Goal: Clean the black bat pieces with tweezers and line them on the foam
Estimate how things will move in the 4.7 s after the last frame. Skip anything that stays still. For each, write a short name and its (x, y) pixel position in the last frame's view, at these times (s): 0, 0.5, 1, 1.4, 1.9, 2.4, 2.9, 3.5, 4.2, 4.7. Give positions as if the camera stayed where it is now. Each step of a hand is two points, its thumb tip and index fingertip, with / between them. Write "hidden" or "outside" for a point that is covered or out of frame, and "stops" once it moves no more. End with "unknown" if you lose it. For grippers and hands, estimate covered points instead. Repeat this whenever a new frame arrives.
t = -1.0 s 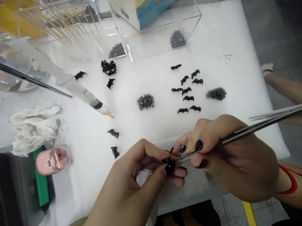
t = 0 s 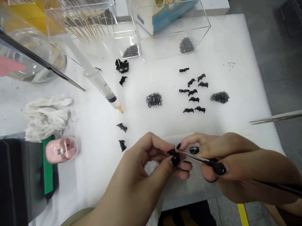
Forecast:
metal tweezers with yellow end: (245, 178) (250, 184) (253, 179) (260, 175) (256, 179) (255, 149) (256, 136) (257, 136) (253, 133) (254, 129)
right hand: (203, 171)/(219, 180) (210, 177)/(226, 197) (194, 163)/(216, 189) (216, 167)/(229, 188) (202, 165)/(226, 192) (203, 154)/(227, 158) (200, 152)/(220, 148) (198, 153)/(217, 150) (199, 150)/(215, 147) (199, 149)/(214, 145)

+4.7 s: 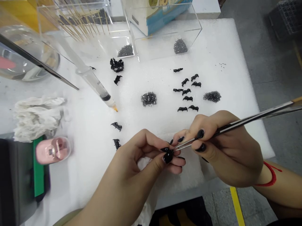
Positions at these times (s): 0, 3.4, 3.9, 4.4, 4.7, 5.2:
metal tweezers with yellow end: (238, 124) (251, 106) (273, 96) (286, 118) hidden (250, 149)
crumpled white tissue: (148, 190) hidden hidden (150, 202) (146, 205) (148, 200)
right hand: (191, 145)/(203, 140) (220, 117)/(227, 99) (239, 105)/(251, 92) unknown

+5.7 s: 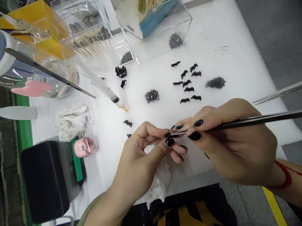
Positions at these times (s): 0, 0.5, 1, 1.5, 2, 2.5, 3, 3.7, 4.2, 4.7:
metal tweezers with yellow end: (238, 123) (240, 114) (243, 107) (245, 105) (244, 99) (244, 100) (245, 106) (252, 125) (249, 126) hidden
black bat piece: (168, 136) (169, 136) (172, 137) (172, 137) (173, 138) stops
right hand: (192, 130)/(200, 136) (191, 128)/(198, 130) (195, 125)/(201, 122) (193, 124)/(202, 121) (194, 119)/(205, 119) (194, 120)/(205, 122) (193, 129)/(201, 126) (198, 136)/(209, 137) (197, 137)/(208, 136) (198, 134)/(209, 131)

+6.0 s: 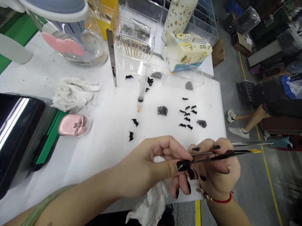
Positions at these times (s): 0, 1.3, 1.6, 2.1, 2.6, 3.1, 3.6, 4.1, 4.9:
metal tweezers with yellow end: (224, 155) (243, 167) (242, 167) (241, 166) (237, 159) (238, 157) (239, 156) (203, 120) (183, 100)
black bat piece: (190, 169) (189, 158) (188, 157) (187, 156) (184, 158) (181, 158) (180, 156) (179, 174) hidden
crumpled white tissue: (151, 201) (151, 188) (151, 186) (151, 186) (153, 184) (156, 183) (155, 185) (155, 206) (129, 117)
left hand: (189, 161)/(189, 163) (188, 154)/(182, 155) (186, 153)/(182, 153) (185, 153)/(182, 155) (187, 156)/(184, 155) (182, 155)/(183, 159) (182, 155)/(182, 158) (192, 175)/(184, 173) (129, 119)/(130, 115)
right hand: (221, 163)/(219, 151) (220, 161)/(227, 158) (218, 159)/(220, 158) (218, 157)/(218, 162) (214, 152)/(219, 158) (214, 150)/(219, 155) (212, 150)/(219, 156) unknown

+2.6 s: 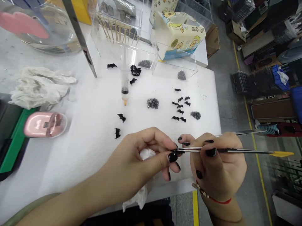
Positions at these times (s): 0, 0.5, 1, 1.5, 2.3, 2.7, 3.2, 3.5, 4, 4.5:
metal tweezers with yellow end: (231, 151) (231, 148) (233, 147) (196, 111) (176, 91) (182, 89) (236, 95) (183, 114) (197, 103) (197, 110)
black bat piece: (178, 152) (175, 152) (173, 150) (172, 169) hidden hidden (174, 95) stops
black bat piece: (122, 117) (122, 117) (122, 117) (122, 117) (122, 117) (122, 117) (122, 117) (130, 126) (148, 145) (171, 170)
crumpled white tissue: (140, 185) (142, 184) (141, 186) (138, 211) (115, 113) hidden hidden hidden hidden hidden
left hand: (178, 150)/(175, 150) (173, 150)/(173, 154) (173, 150)/(172, 154) (182, 172)/(174, 169) (115, 114)/(116, 110) (122, 114)/(118, 110) (124, 114)/(119, 114) (125, 116)/(121, 114) (128, 126)/(135, 124) (176, 178)/(180, 182)

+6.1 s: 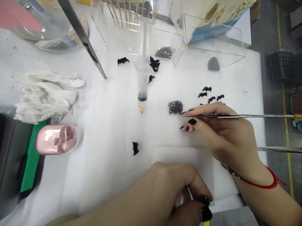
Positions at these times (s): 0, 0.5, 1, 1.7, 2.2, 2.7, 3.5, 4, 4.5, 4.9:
metal tweezers with yellow end: (243, 116) (245, 116) (243, 120) (240, 119) (276, 144) (267, 158) (267, 153) (267, 141) (267, 129) (262, 125)
black bat piece: (204, 201) (204, 201) (204, 200) (205, 199) (183, 159) (179, 158) (177, 158) (179, 158) (177, 156) (177, 157)
crumpled white tissue: (182, 200) (182, 201) (182, 200) (184, 199) (165, 195) (166, 183) (170, 190) (169, 191) (164, 196) (163, 197)
left hand: (193, 203)/(207, 203) (194, 204)/(206, 206) (194, 204)/(208, 207) (195, 202)/(207, 204) (186, 159)/(189, 161) (186, 159)/(182, 162) (184, 156)/(179, 162) (186, 155)/(182, 164) (183, 154)/(180, 162) (183, 155)/(181, 162)
right hand: (192, 120)/(189, 117) (192, 120)/(189, 118) (191, 125)/(187, 122) (191, 125)/(190, 121) (221, 162)/(233, 166) (213, 159)/(216, 169) (215, 156)/(212, 165) (212, 157)/(207, 159) (215, 150)/(224, 150) (208, 149)/(218, 147)

